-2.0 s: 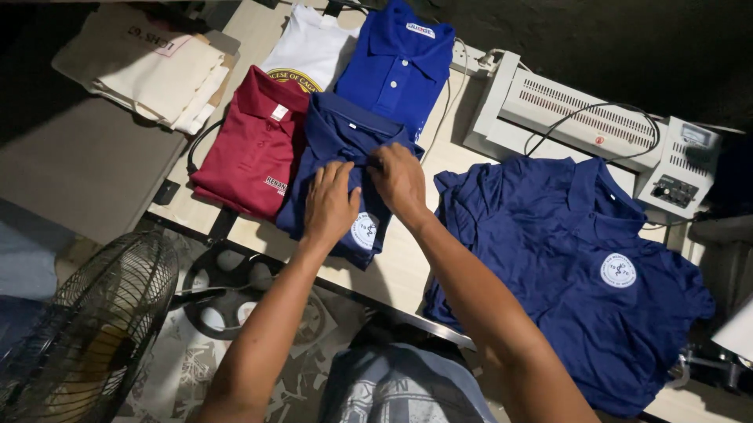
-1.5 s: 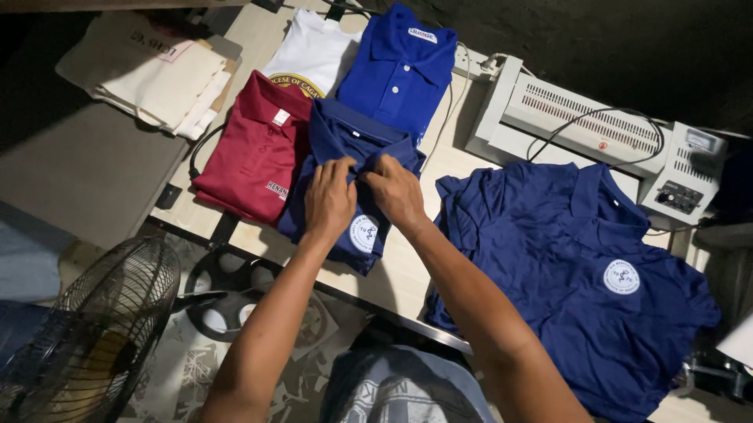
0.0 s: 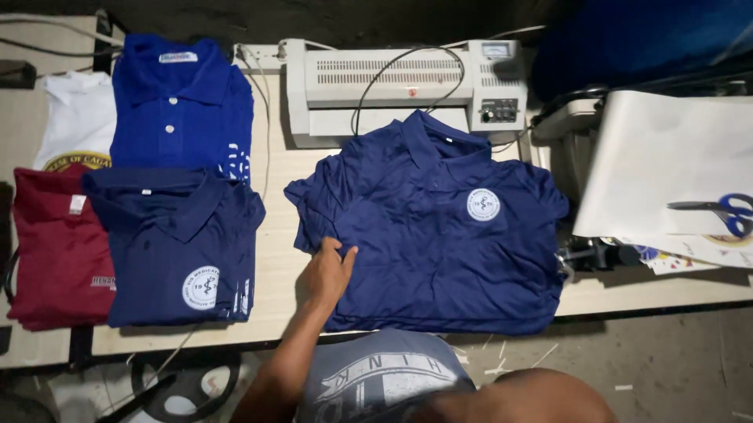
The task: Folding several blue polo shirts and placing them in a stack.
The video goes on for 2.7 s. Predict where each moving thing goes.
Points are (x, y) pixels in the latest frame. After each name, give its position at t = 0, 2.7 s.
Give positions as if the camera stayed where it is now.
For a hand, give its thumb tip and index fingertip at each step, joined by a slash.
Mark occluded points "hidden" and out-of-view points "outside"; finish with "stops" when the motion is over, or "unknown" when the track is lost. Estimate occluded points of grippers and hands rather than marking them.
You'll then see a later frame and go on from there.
navy polo shirt with round logo: (433, 229) (356, 116)
left hand: (354, 252)/(337, 247) outside

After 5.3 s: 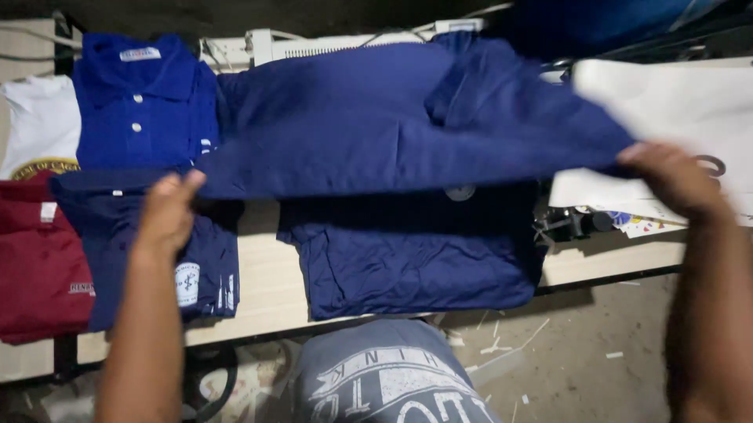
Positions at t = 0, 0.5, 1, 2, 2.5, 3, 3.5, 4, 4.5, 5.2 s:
navy polo shirt with round logo: (400, 123) (388, 185) (392, 205) (404, 205) (407, 206) (399, 210) (384, 219) (385, 222) (382, 219) (394, 227)
left hand: (186, 184)/(174, 200) (236, 235)/(220, 209) (233, 256)/(238, 242) (398, 236)/(396, 220) (377, 198)/(377, 187) (306, 192)/(305, 181) (284, 167)/(286, 143) (271, 169)/(267, 160) (263, 157)/(255, 149) (247, 208)/(249, 199)
right hand: (631, 157)/(624, 159) (542, 232)/(545, 236) (544, 266)/(560, 268) (469, 184)/(479, 164) (479, 185)/(478, 176) (496, 238)/(494, 229) (485, 148)/(487, 140) (494, 147)/(501, 150) (483, 147)/(492, 143) (516, 228)/(526, 209)

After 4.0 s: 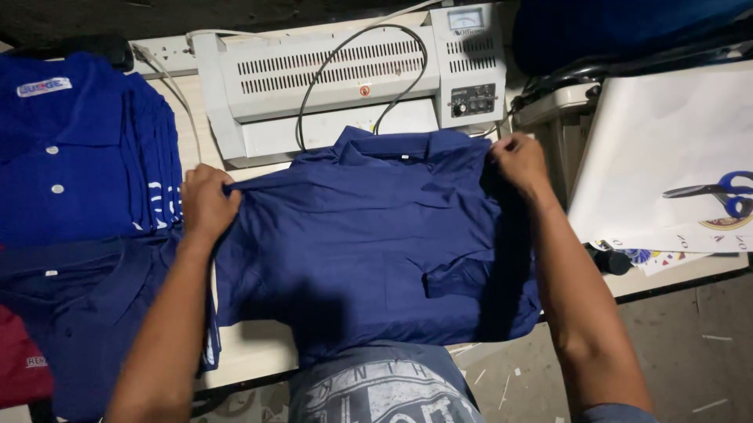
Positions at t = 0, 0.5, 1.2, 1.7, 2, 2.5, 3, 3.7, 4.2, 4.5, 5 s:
navy polo shirt with round logo: (371, 244) (367, 244) (380, 268) (391, 270) (394, 271) (381, 274) (372, 268) (372, 274) (373, 264) (380, 261) (379, 258)
left hand: (236, 192)/(229, 183) (222, 184)/(211, 175) (207, 256)/(209, 246) (232, 277)/(234, 262) (302, 268)/(293, 240) (252, 285)/(240, 263) (227, 268)/(225, 266) (220, 300)/(222, 294) (227, 244)/(226, 227) (259, 281)/(230, 277) (244, 279)/(232, 274)
right hand: (493, 149)/(500, 150) (480, 150)/(491, 144) (518, 262)/(530, 241) (482, 313)/(495, 294) (481, 252)/(494, 222) (435, 278)/(439, 260) (413, 271)/(414, 265) (422, 303)/(419, 290) (357, 292)/(355, 279) (344, 307)/(340, 294) (333, 313)/(330, 303)

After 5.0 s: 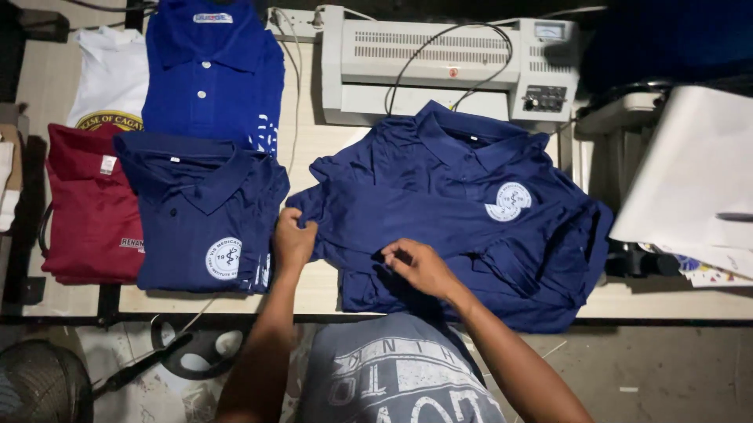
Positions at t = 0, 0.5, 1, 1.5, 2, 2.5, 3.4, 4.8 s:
navy polo shirt with round logo: (438, 226) (477, 248) (474, 239) (479, 238) (456, 234) (481, 237) (482, 240) (197, 272)
left hand: (313, 221)/(303, 215) (426, 263)/(424, 244) (404, 237)/(387, 219) (416, 231)/(408, 222) (398, 233)/(393, 208) (442, 239)/(432, 194) (454, 247)/(445, 222) (163, 251)/(168, 216)
right hand: (389, 261)/(387, 254) (465, 234)/(457, 233) (471, 249)/(486, 240) (451, 257)/(457, 238) (426, 239)/(437, 217) (488, 231)/(452, 221) (485, 253)/(484, 245) (254, 253)/(256, 213)

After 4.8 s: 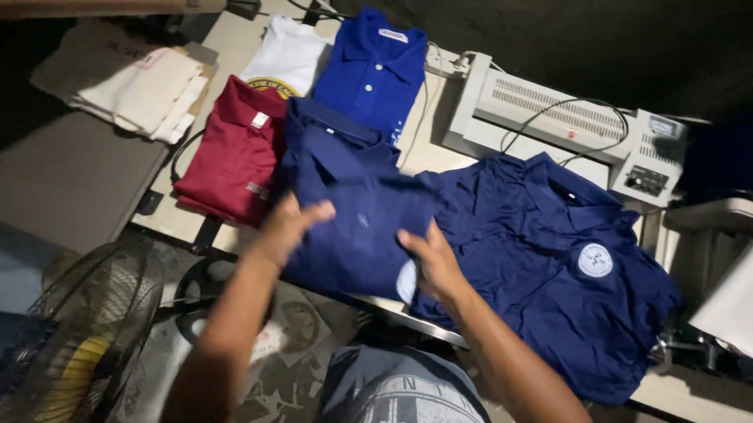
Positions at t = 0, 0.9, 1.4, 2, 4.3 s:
navy polo shirt with round logo: (359, 235) (338, 174) (354, 188) (442, 210) (442, 210)
left hand: (329, 209)/(330, 183) (365, 200)/(347, 154) (358, 213)/(340, 160) (476, 233)/(474, 217) (344, 95)/(354, 90)
right hand: (402, 236)/(403, 205) (376, 230)/(386, 212) (472, 273)/(469, 263) (504, 282)/(498, 273) unknown

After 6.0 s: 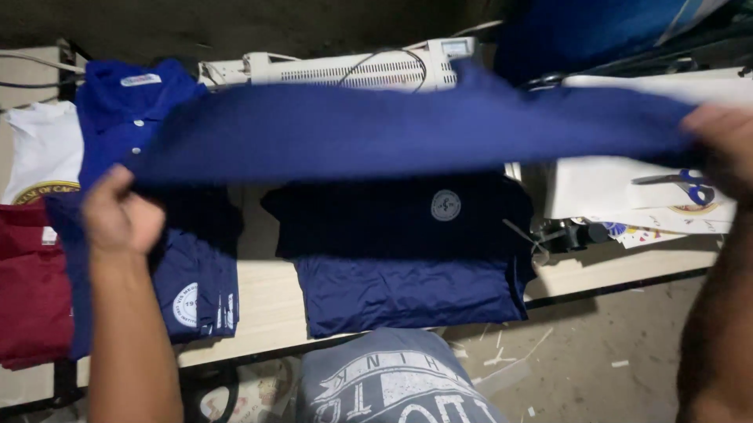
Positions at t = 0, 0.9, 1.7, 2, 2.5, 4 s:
navy polo shirt with round logo: (400, 132) (389, 220) (392, 221) (385, 217) (378, 226) (386, 239)
left hand: (135, 176)/(143, 155) (226, 257)/(224, 255) (331, 229)/(323, 208) (276, 204)/(267, 189) (274, 174)/(271, 156) (275, 243)/(267, 220)

